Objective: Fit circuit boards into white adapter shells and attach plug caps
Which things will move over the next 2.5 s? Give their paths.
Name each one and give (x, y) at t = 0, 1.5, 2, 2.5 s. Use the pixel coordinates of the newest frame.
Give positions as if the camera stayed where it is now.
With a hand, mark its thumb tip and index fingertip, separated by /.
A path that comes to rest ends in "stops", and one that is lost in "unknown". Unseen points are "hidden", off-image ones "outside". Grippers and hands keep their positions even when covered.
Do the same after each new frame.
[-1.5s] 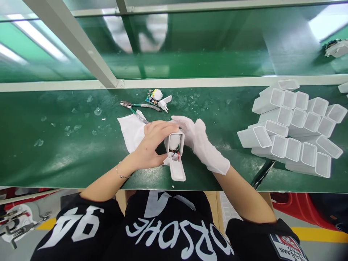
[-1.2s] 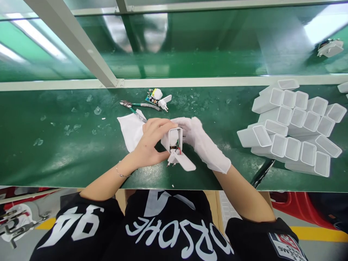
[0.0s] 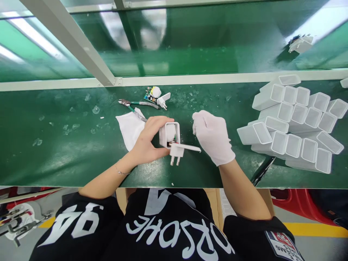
white adapter with circuit board and plug cap: (170, 136) (170, 135) (151, 92) (133, 50)
right hand: (197, 118)/(196, 129) (185, 118)/(184, 129) (189, 120)/(188, 126) (186, 117)/(182, 120)

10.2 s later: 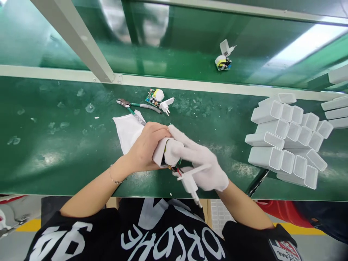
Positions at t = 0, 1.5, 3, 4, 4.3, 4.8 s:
white adapter shell: (163, 152) (172, 149) (155, 165) (173, 149) (171, 153) (171, 152)
circuit board with white plug cap: (171, 156) (176, 151) (147, 167) (176, 150) (173, 155) (174, 154)
circuit board with white plug cap: (223, 63) (186, 55) (202, 124) stops
black tweezers: (258, 183) (258, 183) (267, 187) (236, 151) stops
left hand: (177, 161)/(177, 139) (177, 163)/(176, 144) (167, 176)/(161, 153) (176, 153)/(178, 139) stops

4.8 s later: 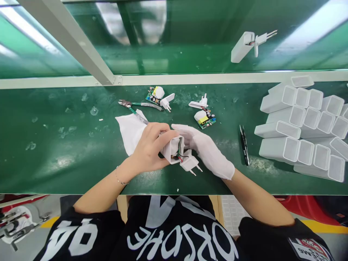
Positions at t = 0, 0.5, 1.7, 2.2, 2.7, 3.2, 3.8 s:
white adapter shell: (173, 149) (173, 148) (178, 154) stops
circuit board with white plug cap: (177, 150) (182, 151) (181, 156) (183, 160) (183, 160) (183, 156) (184, 157)
left hand: (178, 152)/(180, 137) (175, 148)/(181, 139) (186, 165)/(187, 142) (183, 161)/(188, 143) (182, 159)/(187, 141) (182, 165)/(194, 138) (177, 164)/(191, 140)
right hand: (185, 139)/(171, 130) (185, 148)/(188, 157) (184, 136)/(168, 128) (176, 147)/(165, 129) (181, 138)/(167, 131) (194, 130)/(180, 129) (187, 141)/(189, 149)

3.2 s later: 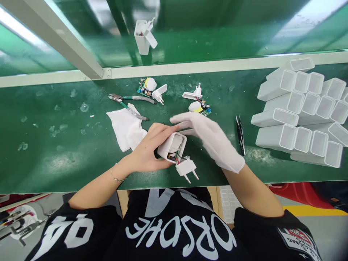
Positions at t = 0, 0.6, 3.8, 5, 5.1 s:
circuit board with white plug cap: (176, 149) (177, 150) (173, 158) (178, 154) (176, 152)
left hand: (176, 158)/(186, 130) (171, 158)/(184, 132) (181, 168)/(178, 139) (178, 153)/(178, 137) (178, 156)/(177, 135)
right hand: (185, 122)/(172, 122) (180, 133)/(183, 142) unknown

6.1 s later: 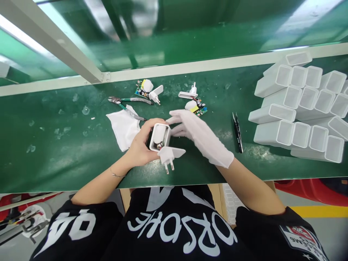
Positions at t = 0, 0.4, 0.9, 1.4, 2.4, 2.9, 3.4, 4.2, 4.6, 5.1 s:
white adapter shell: (160, 137) (160, 131) (137, 123) (121, 19) (22, 44) stops
circuit board with white plug cap: (159, 138) (143, 130) (125, 111) hidden hidden hidden hidden hidden hidden hidden
circuit board with white plug cap: (196, 107) (196, 107) (196, 107) (197, 102) (188, 106) (190, 108) (222, 96) (178, 121) (172, 125) (172, 127)
white adapter shell: (274, 133) (274, 133) (274, 133) (274, 133) (274, 133) (277, 131) (218, 112) (155, 121) (157, 124) (158, 125)
left hand: (173, 155)/(167, 127) (152, 142)/(156, 119) (107, 113)/(150, 118) (133, 37)/(116, 25) (166, 99)/(163, 77) (262, 142)/(275, 127) (235, 91)/(216, 102) (163, 132)/(164, 107) (166, 134)/(171, 110) (169, 135)/(171, 113)
right hand: (178, 118)/(169, 118) (201, 98)/(177, 116) (175, 128)/(171, 132) (191, 105)/(194, 106) (189, 116)/(190, 106) (193, 101)/(199, 91) (234, 85)/(220, 82) (183, 131)/(182, 114) (176, 138)/(169, 122) (175, 138)/(172, 125)

